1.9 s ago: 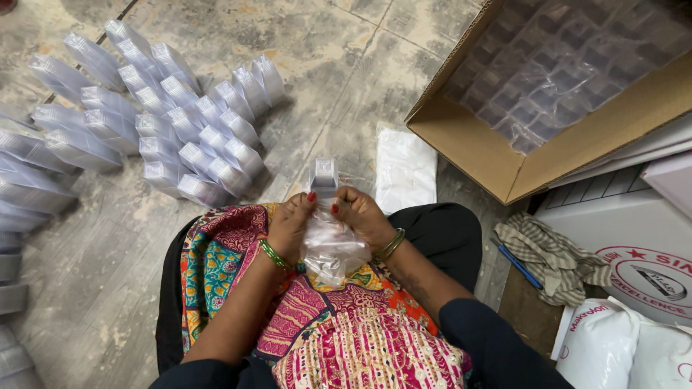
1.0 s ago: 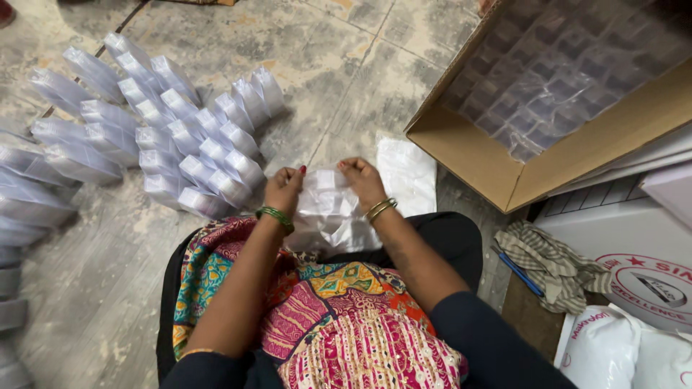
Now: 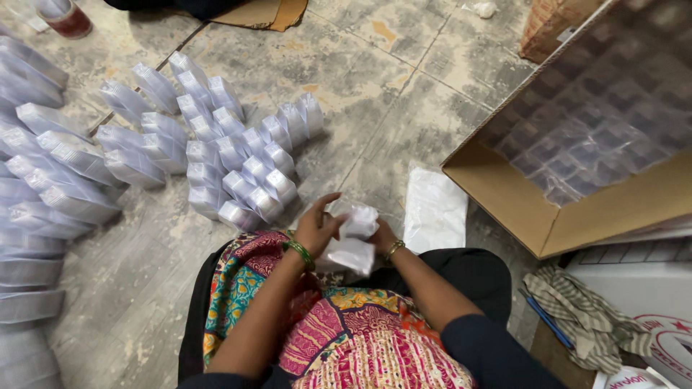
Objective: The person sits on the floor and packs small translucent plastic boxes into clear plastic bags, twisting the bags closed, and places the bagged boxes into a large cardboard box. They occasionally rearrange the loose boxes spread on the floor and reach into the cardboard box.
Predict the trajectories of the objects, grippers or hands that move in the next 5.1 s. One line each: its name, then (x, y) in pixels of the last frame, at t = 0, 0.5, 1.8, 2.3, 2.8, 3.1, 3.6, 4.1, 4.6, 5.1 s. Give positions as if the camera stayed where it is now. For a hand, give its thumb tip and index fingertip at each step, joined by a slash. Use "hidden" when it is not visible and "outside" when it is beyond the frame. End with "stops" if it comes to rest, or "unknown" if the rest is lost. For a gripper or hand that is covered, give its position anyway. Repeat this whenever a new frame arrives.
bunch of clear plastic bags: (350, 256) (350, 256) (326, 275) (332, 278) (338, 282) (344, 281) (351, 276) (354, 276) (344, 270) (347, 242)
translucent plastic box stack: (358, 219) (360, 242) outside hidden hidden hidden hidden hidden hidden hidden
small translucent plastic box: (281, 186) (281, 186) (281, 186) (281, 186) (281, 186) (281, 186) (286, 191) (281, 183) (328, 210) hidden
left hand: (346, 219)/(339, 197) (363, 240)/(359, 216) (317, 248)/(316, 247) (325, 245)/(323, 249) (328, 247)/(327, 249) (332, 247)/(331, 248) (339, 244)/(335, 246) (342, 244)/(339, 248) (333, 240)/(334, 242) (326, 206)/(329, 194)
right hand: (346, 237)/(348, 219) (348, 246)/(348, 219) (633, 136)/outside unknown

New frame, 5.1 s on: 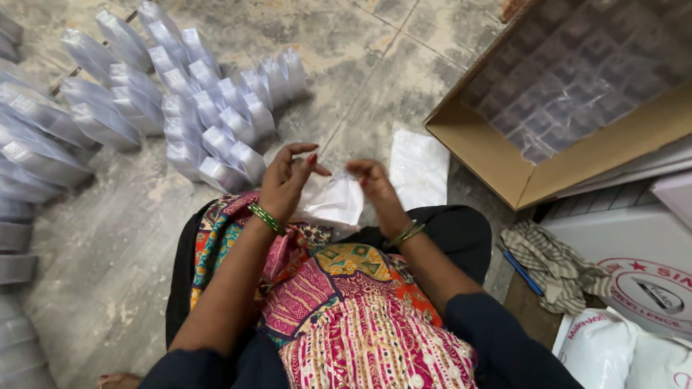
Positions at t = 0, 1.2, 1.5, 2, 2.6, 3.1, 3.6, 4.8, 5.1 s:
bunch of clear plastic bags: (333, 203) (337, 223) (339, 225) (337, 224) (331, 226) (341, 239) (335, 236) (315, 219) (310, 218)
small translucent plastic box: (292, 72) (292, 72) (292, 72) (292, 72) (292, 72) (294, 78) (333, 163) (338, 191) (341, 187)
left hand: (312, 160)/(314, 150) (323, 202)/(325, 205) (325, 204)/(328, 212) (319, 202)/(330, 207) (312, 184)/(309, 192) (334, 209)/(331, 204) (331, 207)/(328, 197) (300, 176)/(290, 167) (303, 168)/(304, 159)
right hand: (355, 183)/(351, 168) (348, 196)/(352, 202) (348, 199)/(349, 200) (377, 203)/(371, 203) (342, 185)/(347, 184) (299, 96)/(288, 64) (332, 183)/(335, 157) (349, 219)/(350, 177) (384, 181)/(388, 162)

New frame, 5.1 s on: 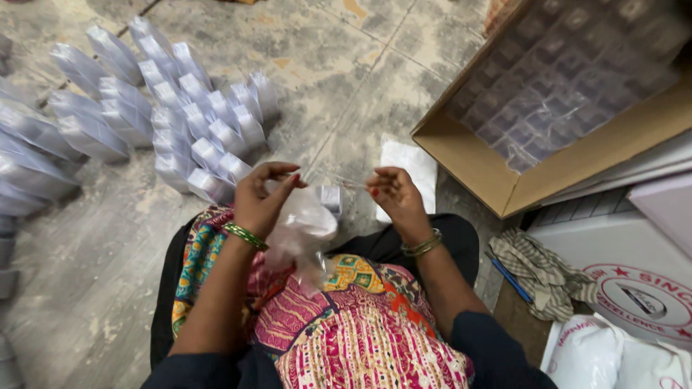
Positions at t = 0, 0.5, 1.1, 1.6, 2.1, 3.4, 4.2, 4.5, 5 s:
bunch of clear plastic bags: (299, 229) (321, 243) (330, 246) (336, 249) (337, 249) (318, 221) (293, 240) (324, 238) (324, 238)
small translucent plastic box: hidden hidden hidden hidden hidden hidden (332, 213) (331, 209) (361, 179)
small translucent plastic box: (330, 200) (330, 200) (330, 200) (330, 200) (330, 200) hidden (332, 204) (330, 202) (374, 164)
left hand: (293, 179)/(294, 170) (322, 212)/(318, 199) (324, 210)/(323, 215) (326, 216)/(327, 221) (323, 216)/(325, 218) (300, 180)/(310, 182) (279, 195)/(274, 197) (333, 203)/(317, 180) (326, 205)/(317, 183)
right hand: (373, 192)/(378, 173) (327, 217)/(335, 214) (347, 213)/(350, 216) (359, 205)/(357, 210) (359, 214)/(358, 218) (342, 179)/(341, 177) (321, 229)/(329, 196) (319, 223)/(320, 200) (340, 211)/(345, 192)

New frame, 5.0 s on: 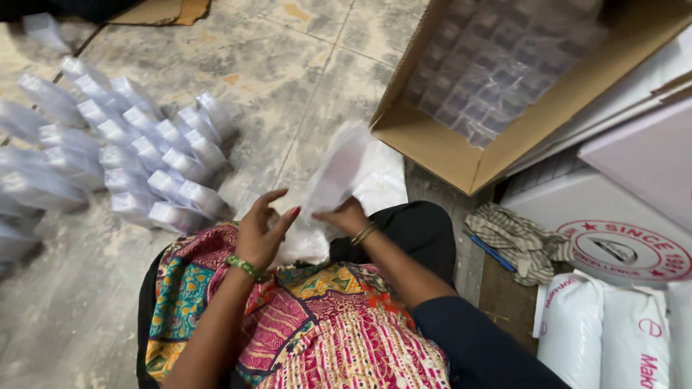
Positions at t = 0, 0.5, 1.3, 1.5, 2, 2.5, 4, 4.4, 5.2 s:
bunch of clear plastic bags: (303, 244) (287, 267) (279, 264) stops
small translucent plastic box: (333, 182) (539, 64) hidden hidden hidden hidden hidden hidden hidden
small translucent plastic box: (342, 164) (562, 50) hidden hidden hidden hidden hidden hidden hidden
left hand: (296, 214)/(284, 194) (275, 240)/(271, 233) (269, 241)/(268, 237) (270, 241)/(267, 241) stops
right hand: (317, 216)/(319, 197) (544, 63)/(538, 61) (551, 17)/(580, 21) (516, 41)/(585, 23) (400, 132)/(410, 120) (397, 121)/(406, 117) (428, 54)/(475, 13) (434, 42)/outside (363, 155)/(368, 162)

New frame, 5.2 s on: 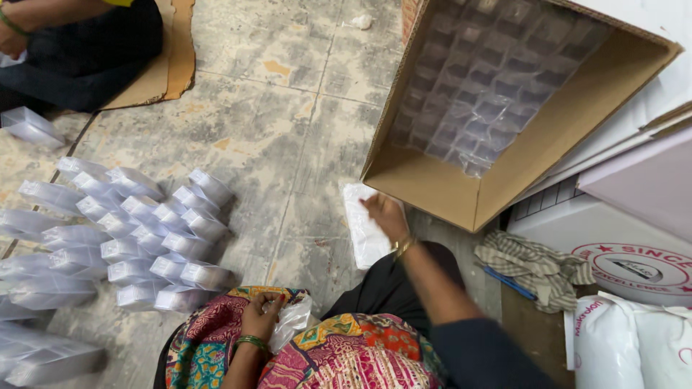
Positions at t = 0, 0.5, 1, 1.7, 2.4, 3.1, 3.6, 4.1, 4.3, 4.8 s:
large cardboard box: (503, 103) (501, 97) (523, 87) (513, 64) (473, 72) stops
bunch of clear plastic bags: (293, 321) (297, 314) (296, 311) (293, 316) (299, 316) (304, 319) (250, 337) (259, 325) (265, 312) (302, 301)
small translucent plastic box: (205, 277) (205, 277) (205, 277) (205, 277) (205, 277) (205, 277) (205, 277) (227, 252) (281, 239) (292, 252)
left hand: (283, 297)/(281, 298) (285, 292)/(282, 292) (286, 288)/(284, 287) (283, 289)/(281, 289) (290, 284)/(287, 269) (282, 283)/(264, 258) (224, 331)/(216, 325) (227, 317)/(226, 314) (233, 300)/(234, 296) (277, 280)/(277, 275)
right hand: (360, 199)/(366, 204) (417, 171)/(409, 184) (447, 186)/(445, 204) (519, 73)/(505, 101) (333, 236)/(331, 230) (289, 306)/(284, 293) (232, 270)/(238, 240) (226, 260)/(221, 231) (283, 249)/(279, 218) (310, 270)/(306, 266)

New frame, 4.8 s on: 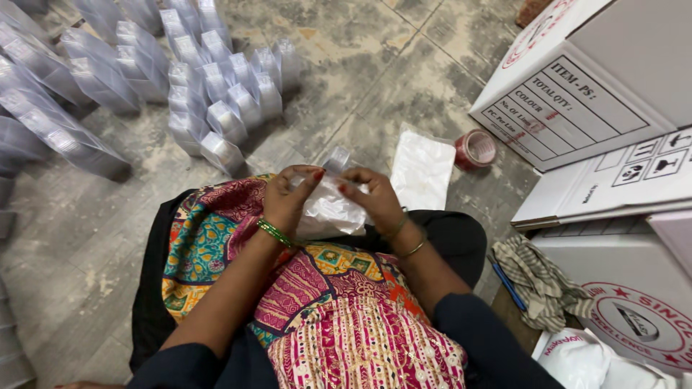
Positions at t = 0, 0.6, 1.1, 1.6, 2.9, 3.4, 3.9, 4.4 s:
bunch of clear plastic bags: (329, 209) (328, 221) (328, 224) (335, 200) (315, 227) (314, 219) (298, 211) (322, 210)
small translucent plastic box: (268, 97) (268, 97) (268, 97) (268, 97) (345, 154) (352, 146) (310, 157) (306, 151)
left hand: (319, 177)/(319, 174) (312, 190)/(315, 194) (311, 191)/(315, 197) (332, 143)/(327, 147) (293, 186)/(292, 180) (296, 180)/(291, 173) (279, 153)/(276, 154) (312, 174)/(305, 159)
right hand: (348, 186)/(345, 181) (343, 186)/(341, 189) (345, 192)/(341, 193) (357, 161)/(353, 161) (348, 169)/(350, 145) (342, 174)/(351, 144) (317, 183)/(316, 141) (329, 180)/(328, 174)

